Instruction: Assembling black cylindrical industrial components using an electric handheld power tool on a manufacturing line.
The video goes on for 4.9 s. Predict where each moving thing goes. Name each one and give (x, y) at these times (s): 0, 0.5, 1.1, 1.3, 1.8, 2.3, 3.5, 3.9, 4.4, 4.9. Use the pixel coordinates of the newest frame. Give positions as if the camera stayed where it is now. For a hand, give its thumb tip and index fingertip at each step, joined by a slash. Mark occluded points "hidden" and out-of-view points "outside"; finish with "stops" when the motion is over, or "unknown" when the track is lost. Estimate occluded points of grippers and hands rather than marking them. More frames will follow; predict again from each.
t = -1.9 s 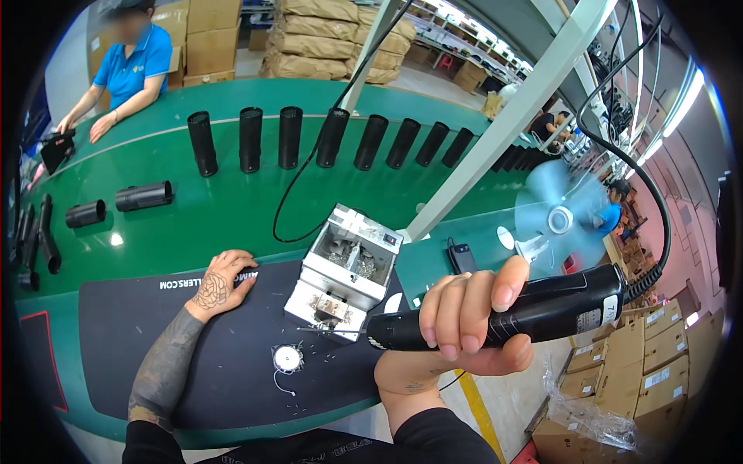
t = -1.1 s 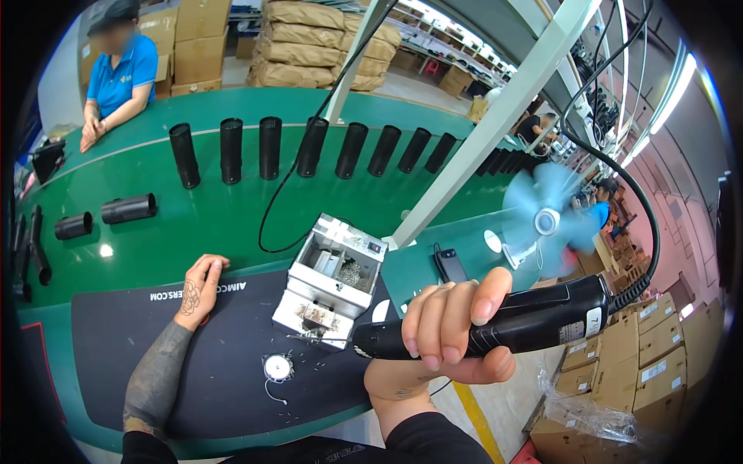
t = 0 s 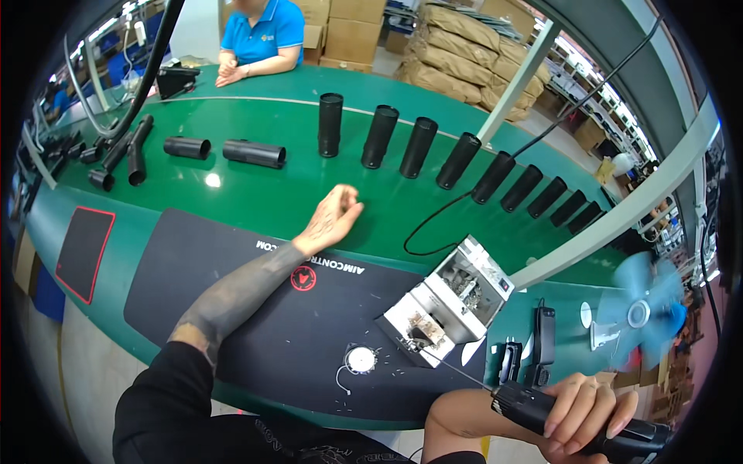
black electric screwdriver: (580, 423) (602, 414) (503, 413) (460, 401) (393, 343) (391, 340) (365, 341) (379, 329) (371, 331) (433, 372)
black perforated tube: (378, 136) (385, 135) (363, 292) (361, 294) (360, 292) (361, 292) (359, 294) (360, 293) (363, 292) (358, 279)
left hand: (359, 206)/(354, 199) (400, 159)/(383, 146) (359, 306)/(363, 274) (361, 305)/(365, 276) (360, 302)/(362, 272) (361, 302)/(362, 271) (355, 300)/(358, 275) (353, 303)/(359, 275) (354, 304)/(362, 278) (354, 297)/(351, 263)
right hand: (589, 452)/(607, 405) (607, 461)/(630, 422) outside/(563, 449) outside/(512, 430) (392, 376)/(409, 324) (372, 363)/(403, 322) (379, 370)/(372, 325) (395, 347)/(385, 311) (376, 343)/(373, 309) (440, 430)/(461, 372)

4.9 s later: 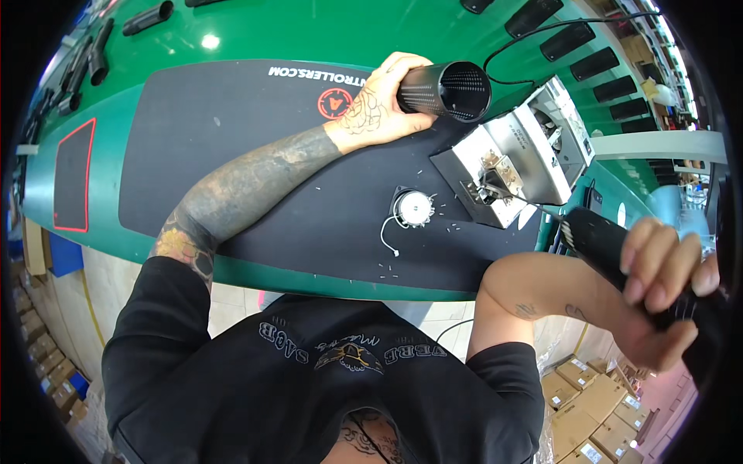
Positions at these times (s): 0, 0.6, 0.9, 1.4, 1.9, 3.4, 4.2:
black electric screwdriver: (650, 278) (641, 308) (639, 216) (631, 196) (645, 250) (639, 287) (632, 312)
black perforated tube: (445, 90) (449, 115) (448, 113) (449, 105) (446, 94) (435, 75) (433, 103)
left hand: (429, 118)/(432, 67) (428, 130)/(445, 89) (428, 131)/(445, 88) (430, 126)/(442, 81) (426, 112)/(433, 65) (424, 108)/(422, 62) (425, 112)/(432, 74)
right hand: (653, 389)/(703, 296) (660, 404)/(694, 356) (682, 259)/(696, 196) (665, 221)/(672, 170) (679, 321)/(694, 245) (671, 387)/(688, 348) (662, 383)/(692, 333)

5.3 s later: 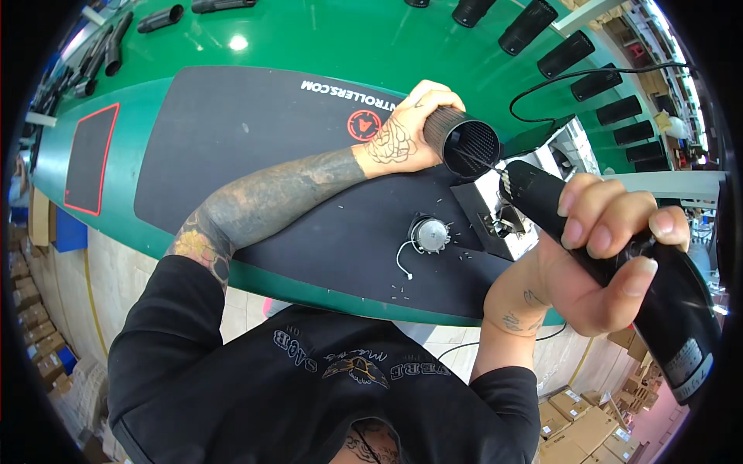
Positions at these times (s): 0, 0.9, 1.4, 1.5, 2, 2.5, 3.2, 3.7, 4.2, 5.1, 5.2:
black electric screwdriver: (615, 258) (647, 304) (632, 224) (632, 226) (645, 274) (640, 277) (673, 283) (677, 284) (677, 290) (614, 207) (610, 202)
black perforated tube: (461, 142) (465, 140) (469, 141) (469, 142) (475, 126) (461, 114) (495, 117) (501, 128) (501, 138) (480, 131) (480, 130)
left hand: (453, 143)/(462, 109) (458, 148)/(466, 108) (459, 145)/(472, 110) (459, 151)/(472, 112) (472, 149)/(480, 102) (486, 151)/(490, 131) (516, 151)/(518, 141) (517, 169)/(514, 156) (512, 180)/(512, 163) (479, 156)/(499, 115) (479, 156)/(499, 115)
right hand: (639, 291)/(665, 226) (677, 379)/(704, 328) (629, 206)/(641, 146) (635, 221)/(649, 165) (672, 352)/(700, 285) (670, 331)/(688, 293) (698, 341)/(713, 308) (698, 336)/(715, 299) unknown

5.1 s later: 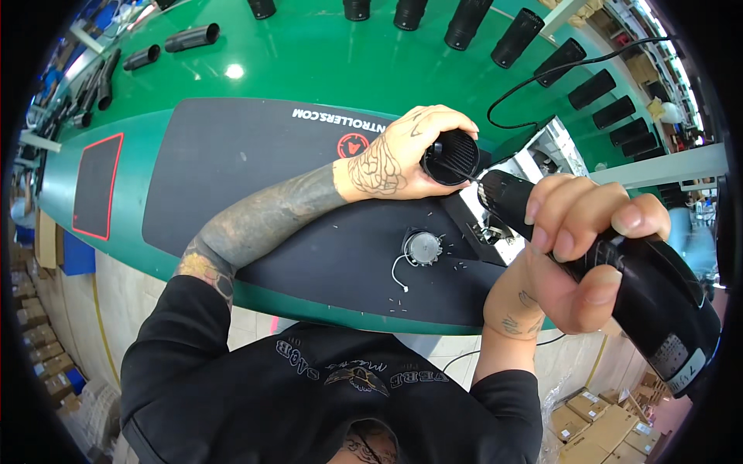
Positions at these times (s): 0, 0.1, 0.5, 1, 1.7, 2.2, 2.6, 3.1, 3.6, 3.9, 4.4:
black electric screwdriver: (601, 258) (596, 252) (593, 261) (625, 340) (657, 340) (646, 307) (618, 354) (585, 321) (572, 310) (572, 287) (623, 338)
black perforated tube: (448, 155) (447, 154) (446, 149) (258, 66) (219, 77) stops
black perforated tube: (410, 13) (410, 13) (410, 13) (410, 13) (410, 13) outside (435, 164) (440, 169) (437, 154) (435, 145) (432, 131)
left hand: (458, 179)/(474, 132) (458, 179)/(474, 132) (455, 176)/(472, 129) (296, 69)/(313, 42) (379, 49)/(362, 12) (434, 23)/(406, 12) (422, 170)/(423, 135) (430, 178)/(435, 141) unknown
right hand: (604, 302)/(629, 214) (589, 291)/(617, 204) (543, 277)/(583, 208) (645, 414)/(679, 358) unknown

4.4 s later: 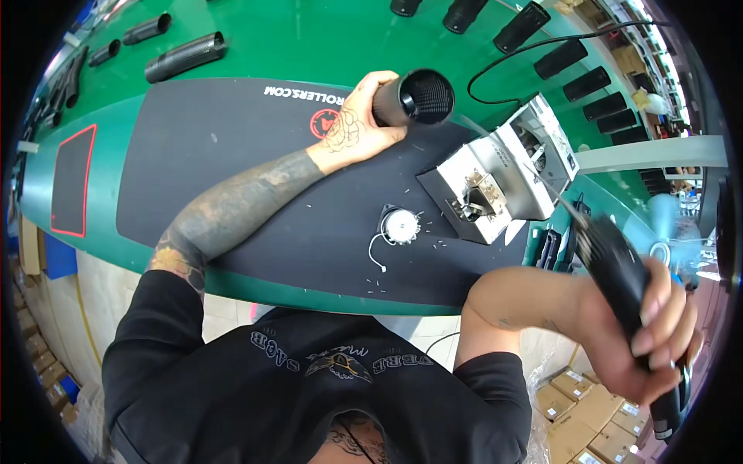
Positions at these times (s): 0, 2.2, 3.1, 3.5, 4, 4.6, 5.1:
black electric screwdriver: (633, 307) (602, 230) (604, 225) (631, 321) (625, 323) (612, 210) (623, 240)
black perforated tube: (414, 100) hidden (426, 123) (411, 99) (410, 123) (412, 111) (421, 106)
right hand: (662, 374)/(684, 363) (606, 233)/(663, 191) (588, 202)/(637, 173) (660, 379)/(684, 345) (669, 383)/(694, 344) (594, 199)/(648, 152) (630, 262)/(681, 227)

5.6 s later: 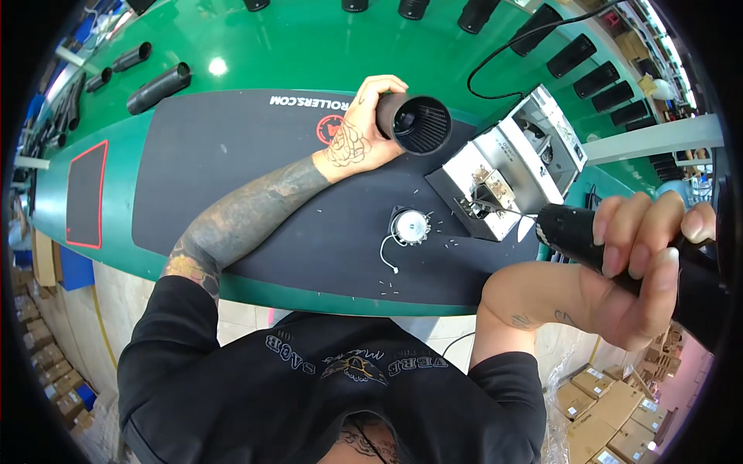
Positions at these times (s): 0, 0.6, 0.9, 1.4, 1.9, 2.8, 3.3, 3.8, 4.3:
black electric screwdriver: (639, 258) (609, 285) (599, 212) (586, 216) (574, 228) (637, 263) (672, 297) (630, 292) (590, 220)
black perforated tube: (413, 122) (401, 116) (399, 113) (399, 111) (402, 115) (202, 55) stops
black perforated tube: (355, 5) (355, 5) (355, 5) (355, 5) (355, 5) (355, 5) outside (437, 141) (439, 141)
left hand: (408, 132)/(405, 87) (410, 129)/(401, 82) (406, 126)/(396, 78) (406, 125)/(396, 79) (405, 128)/(397, 81) (268, 24)/(259, 19) outside (429, 148)/(438, 111) (429, 155)/(438, 116)
right hand: (664, 301)/(694, 239) (658, 365)/(692, 338) (624, 229)/(674, 174) (594, 222)/(655, 172) (535, 186)/(594, 154) (693, 303)/(711, 236) unknown

